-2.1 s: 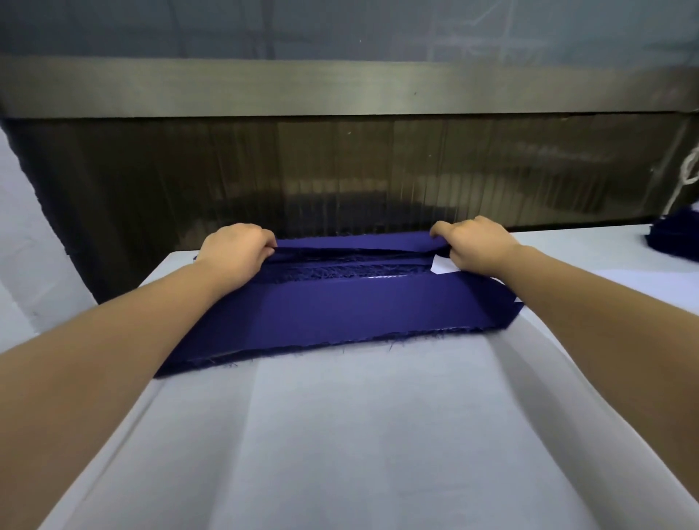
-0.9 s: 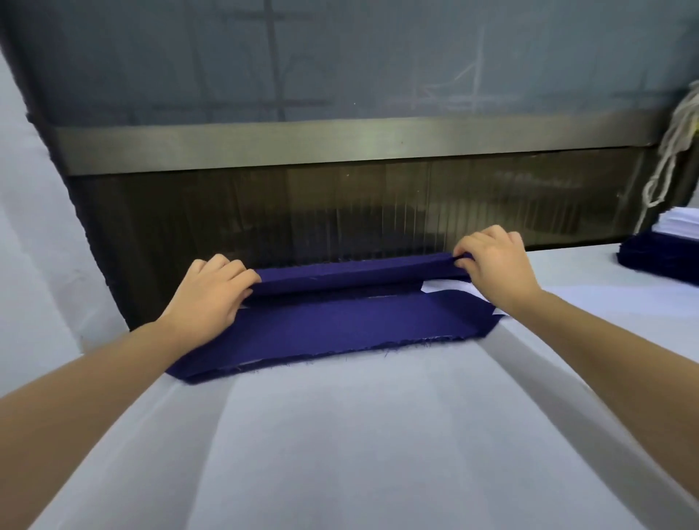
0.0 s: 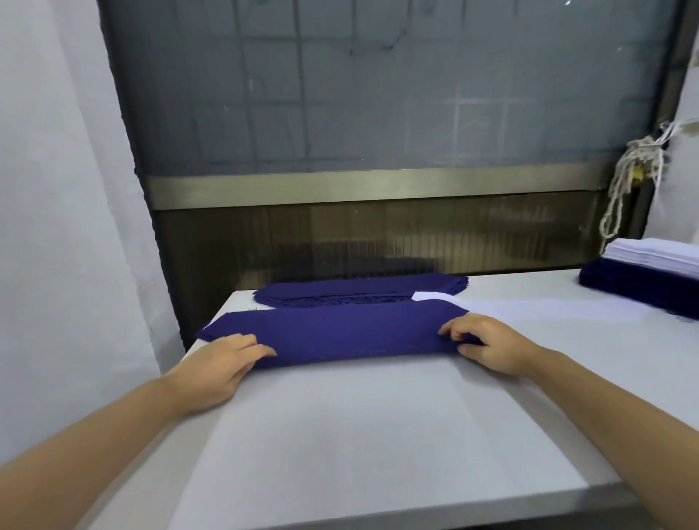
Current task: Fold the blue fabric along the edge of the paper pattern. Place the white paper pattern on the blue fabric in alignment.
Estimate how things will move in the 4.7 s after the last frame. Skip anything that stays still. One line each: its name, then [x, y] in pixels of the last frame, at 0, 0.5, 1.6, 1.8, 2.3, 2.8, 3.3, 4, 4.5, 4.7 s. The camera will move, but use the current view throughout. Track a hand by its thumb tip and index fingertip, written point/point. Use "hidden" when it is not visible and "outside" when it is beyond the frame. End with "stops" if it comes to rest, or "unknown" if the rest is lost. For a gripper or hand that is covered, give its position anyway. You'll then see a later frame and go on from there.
blue fabric piece: [355, 337] [365, 369] [368, 380] stops
white pattern strip: [535, 309] [535, 309] [543, 307] [540, 307] [551, 305] [557, 306] [552, 304] [491, 288] [453, 289] [447, 291]
left hand: [256, 353]/[281, 344] [277, 368]/[295, 363] [383, 309]/[383, 306] [390, 307]/[390, 305] [430, 297]/[431, 291] [463, 286]/[469, 275] [470, 256]/[470, 261] [414, 275]/[418, 257] [377, 283]/[378, 264] [372, 287]/[373, 270]
right hand: [461, 346]/[459, 347] [452, 336]/[470, 358] [478, 300]/[476, 302] [471, 299]/[468, 302] [483, 286]/[491, 306] [507, 279]/[502, 291] [485, 274]/[480, 279] [515, 282]/[512, 285] [534, 279]/[535, 277] [530, 286]/[543, 281]

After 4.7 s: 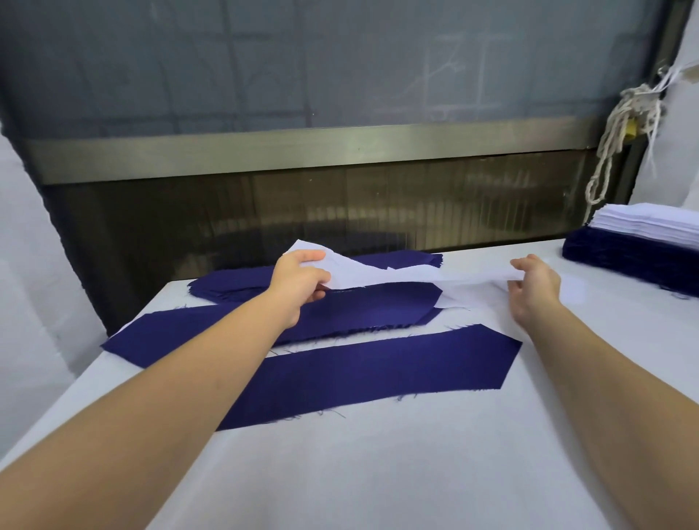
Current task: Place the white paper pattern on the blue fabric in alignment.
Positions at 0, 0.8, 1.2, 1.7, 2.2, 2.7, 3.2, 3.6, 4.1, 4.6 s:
white pattern strip: [415, 275] [357, 302] [328, 347] [323, 359] [322, 367] stops
white pattern strip: [475, 296] [475, 296] [475, 296] [475, 296] [475, 296] [475, 296] [475, 296] [476, 298] [449, 287] [453, 273]
left hand: [325, 274]/[325, 252] [239, 300]/[242, 284] [177, 360]/[184, 347] [165, 372]/[176, 372] [167, 386]/[177, 384] [167, 383]/[190, 379] [204, 348]/[222, 355] [279, 315]/[297, 313] [320, 309]/[337, 308] [355, 299]/[372, 294]
right hand: [511, 265]/[525, 257] [486, 290]/[484, 259] [476, 319]/[456, 303] [479, 319]/[459, 313] [476, 336]/[458, 328] [478, 331]/[459, 320] [453, 302]/[463, 268] [440, 297]/[445, 272] [460, 285]/[458, 278] [478, 262]/[473, 283]

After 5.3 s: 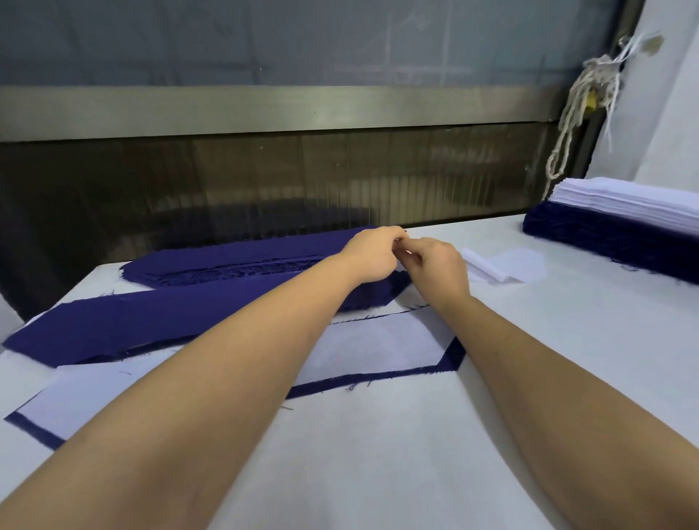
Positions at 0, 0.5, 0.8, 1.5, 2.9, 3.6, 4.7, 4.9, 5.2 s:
white pattern strip: [470, 260] [478, 252] [482, 246] [442, 221] [405, 256] [404, 260] [393, 250] [378, 244] [337, 276]
left hand: [379, 254]/[407, 244] [386, 233]/[398, 235] [393, 217]/[393, 218] [375, 194]/[376, 174] [315, 233]/[303, 209] [307, 247]/[310, 234] [286, 248]/[290, 237] [264, 249]/[266, 237] [196, 273]/[201, 262]
right hand: [400, 246]/[390, 241] [414, 241]/[410, 233] [422, 226]/[422, 207] [470, 227]/[485, 225] [496, 234]/[505, 214] [499, 264]/[512, 263] [510, 225]/[508, 221] [501, 221]/[497, 211] [468, 246]/[456, 224]

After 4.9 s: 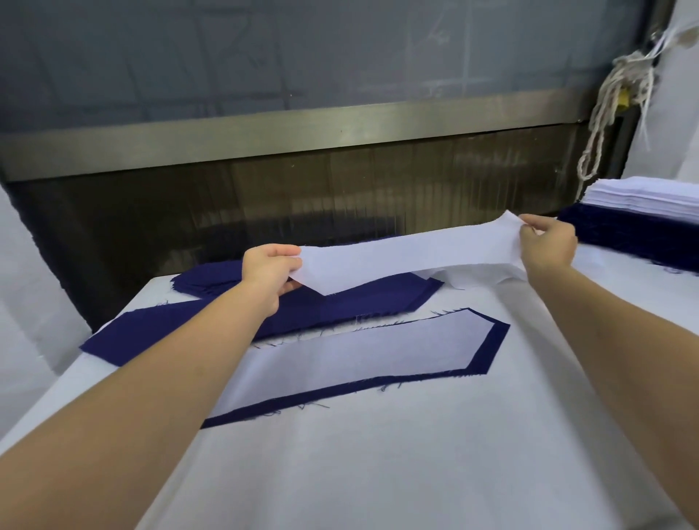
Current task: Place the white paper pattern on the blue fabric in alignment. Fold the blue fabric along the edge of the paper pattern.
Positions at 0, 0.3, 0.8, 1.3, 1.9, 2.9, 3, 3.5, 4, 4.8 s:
white pattern strip: [404, 254] [370, 281] [313, 337] [310, 361] [309, 363] [305, 371] stops
blue fabric piece: [235, 271] [235, 271] [235, 271] [235, 271] [235, 271] [235, 271] [235, 271] [281, 256] [281, 250] [277, 239]
left hand: [297, 261]/[299, 249] [238, 284]/[243, 274] [155, 353]/[163, 348] [146, 381]/[155, 376] [133, 383]/[150, 382] [181, 316]/[182, 318] [193, 301]/[195, 303] [238, 274]/[241, 265] [227, 273]/[237, 268] [222, 255]/[226, 248]
right hand: [528, 226]/[524, 216] [495, 252]/[481, 231] [463, 296]/[448, 278] [476, 309]/[447, 305] [474, 308]/[448, 310] [418, 257]/[413, 256] [413, 248]/[404, 244] [372, 261]/[370, 252] [384, 247]/[377, 251] [389, 222]/[383, 223]

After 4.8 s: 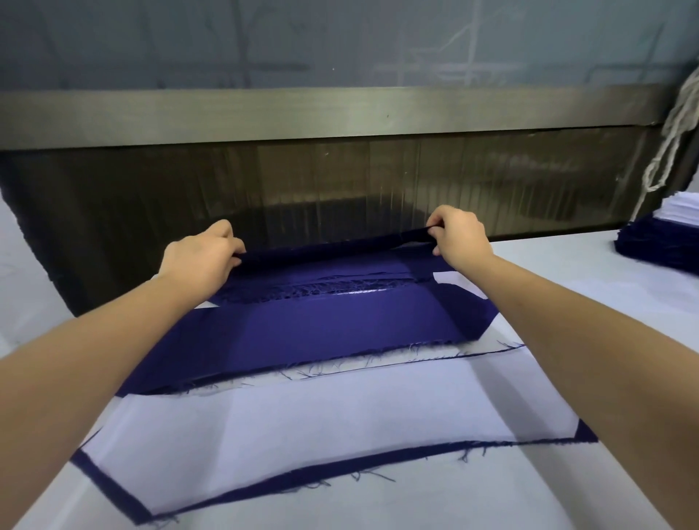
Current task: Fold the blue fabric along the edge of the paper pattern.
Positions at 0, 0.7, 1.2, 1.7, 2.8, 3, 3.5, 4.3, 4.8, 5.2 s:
blue fabric piece: [344, 467] [344, 467] [344, 467] [344, 467] hidden hidden [314, 389] hidden hidden hidden
blue fabric piece: [333, 247] [350, 288] [344, 399] [350, 416] [363, 402] [368, 392] [345, 323] [327, 305] stops
left hand: [241, 254]/[245, 246] [203, 315]/[204, 316] [160, 427]/[159, 422] [161, 441]/[128, 459] [210, 431]/[209, 390] [209, 422]/[200, 407] [183, 335]/[202, 314] [194, 292]/[195, 282] [176, 282]/[173, 285] [175, 281]/[179, 291]
right hand: [437, 227]/[429, 227] [501, 268]/[498, 267] [538, 354]/[545, 383] [547, 363]/[546, 366] [529, 361]/[545, 367] [533, 345]/[543, 346] [498, 295]/[500, 287] [454, 283]/[458, 265] [465, 284]/[466, 260] [477, 281]/[474, 263]

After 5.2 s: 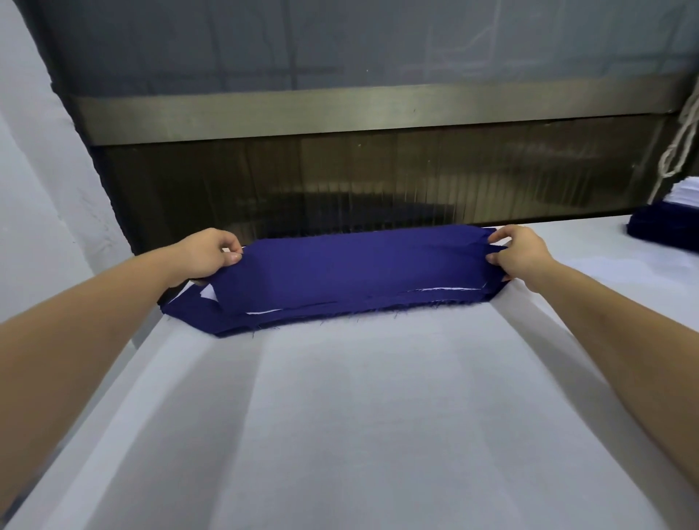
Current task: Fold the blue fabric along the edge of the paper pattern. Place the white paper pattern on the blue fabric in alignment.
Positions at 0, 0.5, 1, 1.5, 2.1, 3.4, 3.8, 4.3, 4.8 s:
blue fabric piece: [360, 270] [364, 279] [383, 267] [384, 265] [357, 278] [346, 281] stops
white pattern strip: [601, 267] [601, 267] [601, 267] [601, 267] [601, 267] [605, 261] [636, 272] [628, 272] [602, 274]
bunch of white pattern strips: [686, 188] [686, 188] [686, 188] [686, 188] [686, 188] [686, 188] [686, 188] outside outside
left hand: [239, 250]/[242, 259] [240, 282]/[247, 275] [308, 271]/[313, 251] [304, 260]/[305, 261] [255, 273]/[253, 281] [611, 239]/[613, 238] [681, 236]/[692, 237] [667, 237]/[677, 240] [651, 219]/[646, 226]
right hand: [491, 256]/[489, 241] [499, 257]/[486, 240] [503, 250]/[486, 233] [503, 248]/[485, 235] [482, 254]/[468, 253] outside outside outside outside

